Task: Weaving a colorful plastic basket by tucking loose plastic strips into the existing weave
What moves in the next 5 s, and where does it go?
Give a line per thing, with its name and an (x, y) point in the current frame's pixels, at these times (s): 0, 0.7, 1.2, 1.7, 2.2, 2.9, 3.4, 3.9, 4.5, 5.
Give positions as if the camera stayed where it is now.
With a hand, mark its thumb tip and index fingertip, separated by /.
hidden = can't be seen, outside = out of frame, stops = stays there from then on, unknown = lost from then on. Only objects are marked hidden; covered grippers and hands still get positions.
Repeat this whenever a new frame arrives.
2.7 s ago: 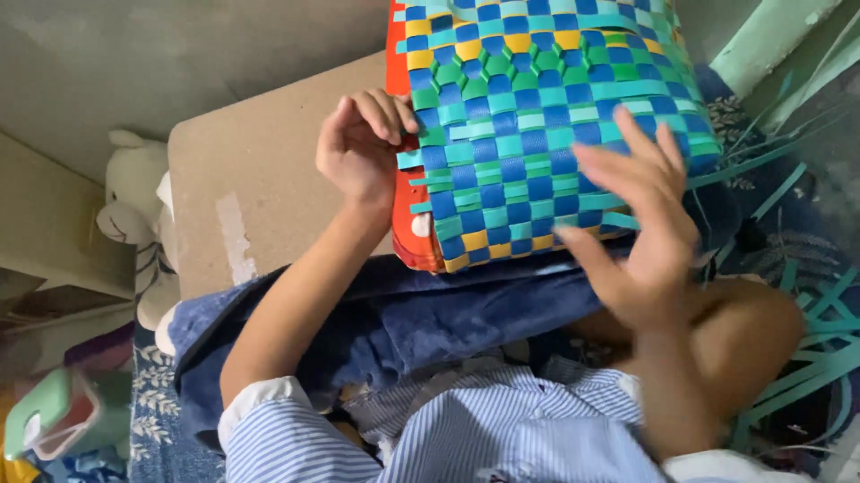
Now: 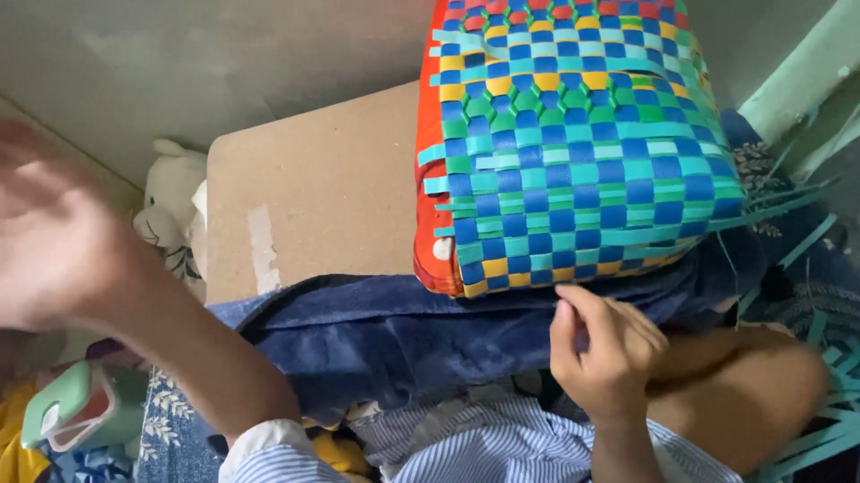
colorful woven plastic basket: (575, 137) (575, 137) (575, 137) (575, 137) (577, 156) (569, 154) (579, 141) (572, 147) stops
long teal plastic strip: (759, 215) (759, 215) (759, 215) (759, 215) (759, 215) (762, 258) (752, 243) (744, 258) (736, 252) (740, 243)
left hand: outside (476, 320)/(515, 264) (470, 314)/(505, 260) (480, 285)/(513, 252) (479, 341)/(541, 223) (423, 272)/(504, 186) (412, 275)/(496, 175) (415, 291)/(487, 173) (442, 280)/(484, 180) (453, 280)/(491, 178)
right hand: (569, 297)/(566, 285) (553, 294)/(542, 267) (542, 300)/(569, 263) (674, 265)/(706, 239) (718, 263)/(741, 181) (725, 256)/outside (718, 265)/(741, 228) (684, 260)/(698, 254) (739, 255)/(714, 243) (751, 251)/(743, 236)

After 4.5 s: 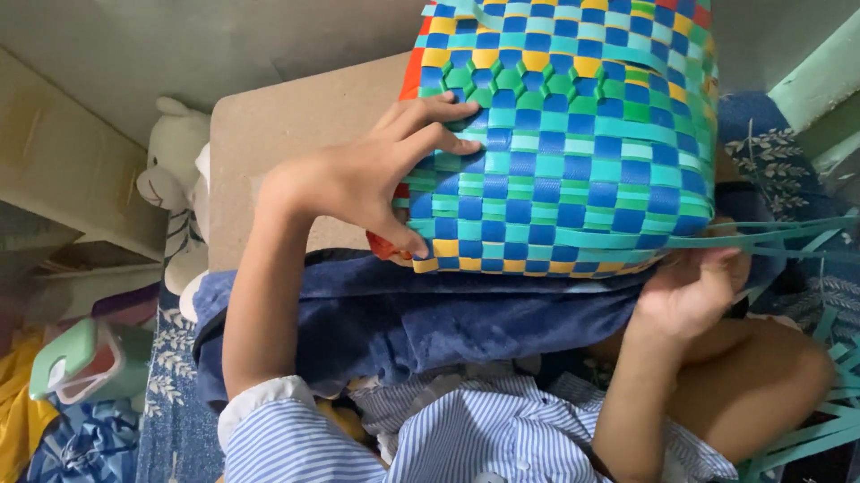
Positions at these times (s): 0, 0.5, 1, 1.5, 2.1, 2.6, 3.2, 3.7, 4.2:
colorful woven plastic basket: (560, 118) (561, 117) (560, 121) (553, 121) (556, 119) (555, 119) (560, 113) (558, 98) (556, 108)
long teal plastic strip: (728, 244) (735, 234) (723, 257) (726, 266) (716, 245) (736, 237) (733, 229) (730, 241) (725, 249)
left hand: (418, 254)/(466, 150) (430, 255)/(475, 149) (430, 256)/(472, 148) (418, 261)/(469, 148) (421, 259)/(476, 144) (426, 258)/(471, 146) (424, 256)/(474, 144) (422, 250)/(473, 137) (421, 256)/(474, 119)
right hand: (736, 247)/(712, 233) (750, 243)/(744, 227) (680, 245)/(701, 223) (715, 251)/(704, 259) (774, 256)/(731, 270) (763, 252)/(733, 257) (734, 229)/(733, 192) (699, 243)/(720, 242) (688, 259)/(705, 240)

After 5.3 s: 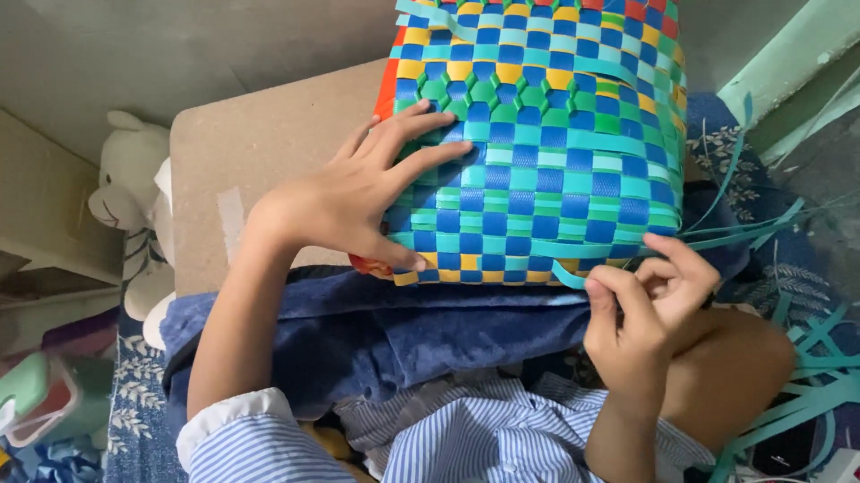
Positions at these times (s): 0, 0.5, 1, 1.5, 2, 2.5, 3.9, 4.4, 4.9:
colorful woven plastic basket: (532, 130) (530, 127) (532, 140) (537, 137) (523, 151) (531, 154) (531, 159) stops
long teal plastic strip: (658, 255) (636, 253) (617, 273) (567, 269) (576, 278) (591, 284) (571, 290) (554, 294) (560, 291)
left hand: (409, 271)/(460, 148) (408, 270)/(462, 148) (414, 272)/(461, 150) (461, 273)/(475, 151) (456, 277)/(472, 157) (438, 291)/(479, 170) (459, 301)/(494, 198) (449, 294)/(491, 198) (450, 293)/(491, 199)
right hand: (596, 272)/(595, 267) (570, 264)/(586, 275) (554, 268)/(583, 275) (485, 275)/(474, 257) (504, 283)/(487, 259) (502, 290)/(490, 276) (518, 289)/(522, 286) (517, 277)/(521, 274) (519, 278)/(524, 279)

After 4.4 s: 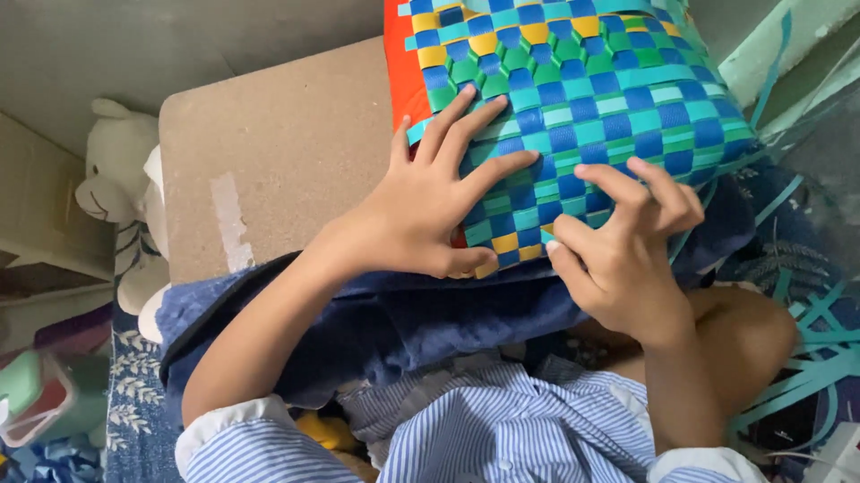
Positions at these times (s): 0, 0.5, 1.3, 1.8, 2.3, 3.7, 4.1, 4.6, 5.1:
colorful woven plastic basket: (564, 113) (566, 116) (568, 118) (568, 100) (561, 85) (574, 101) (570, 99) (578, 94) (580, 94)
long teal plastic strip: (645, 215) (651, 211) (648, 209) (650, 200) (645, 176) (792, 159) stops
right hand: (555, 234)/(559, 232) (557, 236)/(562, 236) (556, 233)/(563, 235) (541, 244)/(570, 235) (563, 253)/(561, 236) (654, 266)/(701, 214) (624, 240)/(649, 203) (630, 234)/(680, 192) (643, 261)/(705, 188)

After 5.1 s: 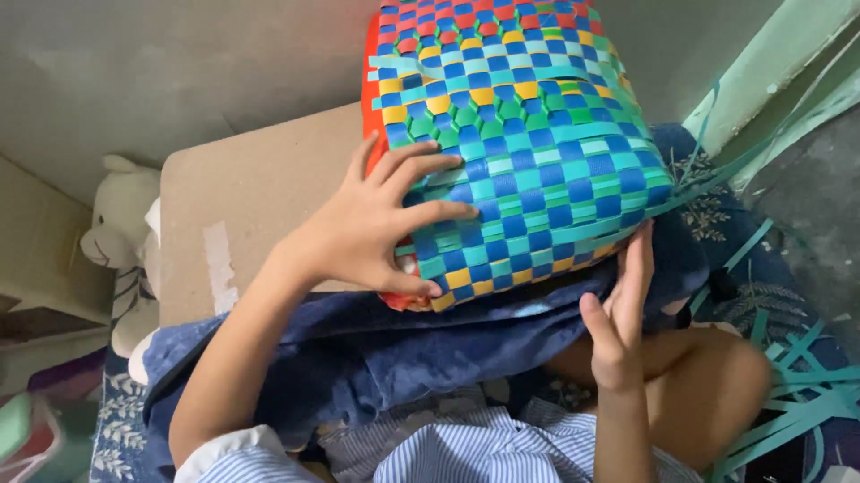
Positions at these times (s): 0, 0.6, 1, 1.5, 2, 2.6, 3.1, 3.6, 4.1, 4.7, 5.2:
colorful woven plastic basket: (513, 148) (480, 164) (488, 165) stops
long teal plastic strip: (672, 204) (646, 236) (641, 246) (657, 260) (660, 245) (639, 244) (610, 268) (608, 263) (608, 254) (620, 248) (620, 248)
left hand: (433, 292)/(468, 211) (361, 260)/(399, 200) (389, 214)/(416, 202) (355, 173)/(411, 191) (365, 180)/(416, 198) (377, 182)/(417, 196) (390, 191)/(416, 194) (396, 204)/(421, 196) (394, 206)/(417, 195) stops
right hand: (585, 295)/(636, 227) (633, 263)/(638, 233) (622, 254)/(622, 242) (620, 255)/(631, 258) (669, 249)/(662, 266) (666, 296)/(682, 282) (583, 287)/(590, 281) (585, 276)/(594, 280) (566, 263)/(564, 271) (568, 281)/(616, 295) (552, 317)/(587, 276)

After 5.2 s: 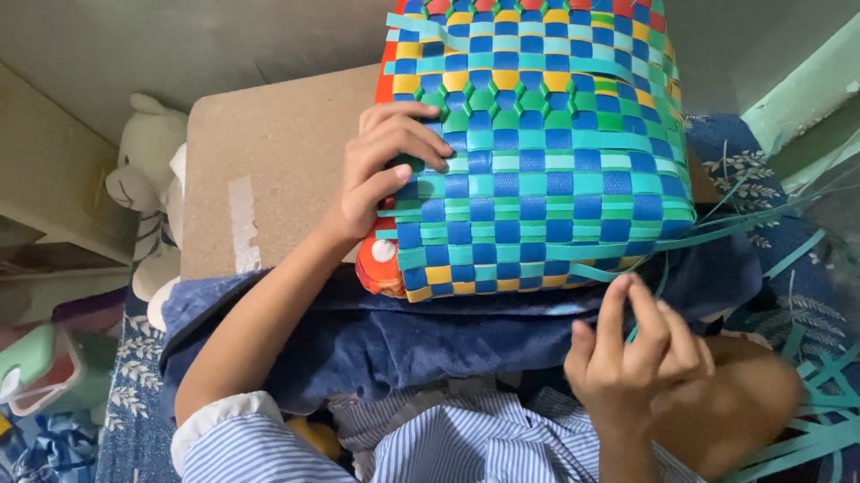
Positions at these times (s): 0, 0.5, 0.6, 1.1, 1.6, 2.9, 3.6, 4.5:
colorful woven plastic basket: (532, 141) (541, 143) (542, 140) (538, 144) (530, 142) (551, 143) (540, 138) (524, 135)
long teal plastic strip: (658, 250) (681, 238) (688, 228) (707, 224) (718, 225) (777, 259) (780, 255) (766, 202)
left hand: (409, 182)/(441, 175) (420, 187)/(449, 174) (427, 186)/(452, 173) (428, 180)/(457, 167) (418, 198)/(441, 180) (420, 202)/(441, 183) (709, 35)/(692, 33) (680, 18)/(664, 35)
right hand: (574, 315)/(618, 275) (571, 289)/(623, 254) (577, 286)/(627, 248) (694, 248)/(697, 221) (682, 234)/(695, 204) (729, 228)/(743, 232) (709, 225)/(730, 222) (664, 231)/(687, 220)

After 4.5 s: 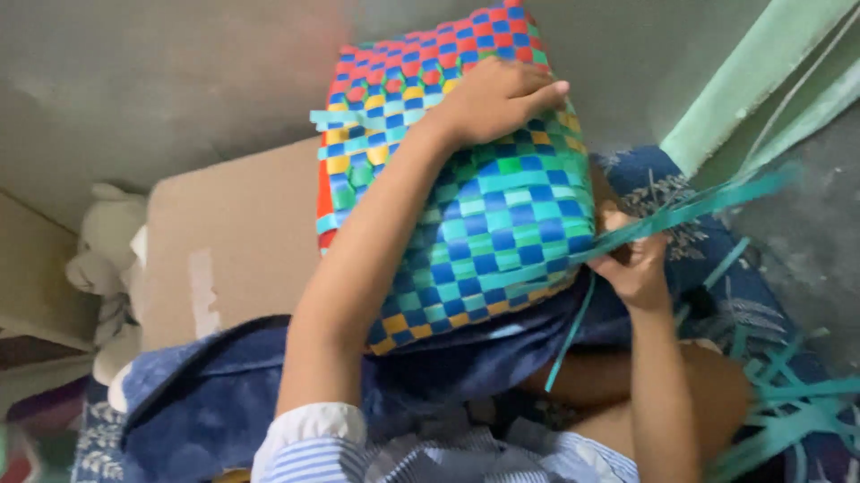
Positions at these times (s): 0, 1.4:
left hand: (555, 89)/(553, 99) (562, 112)/(559, 105)

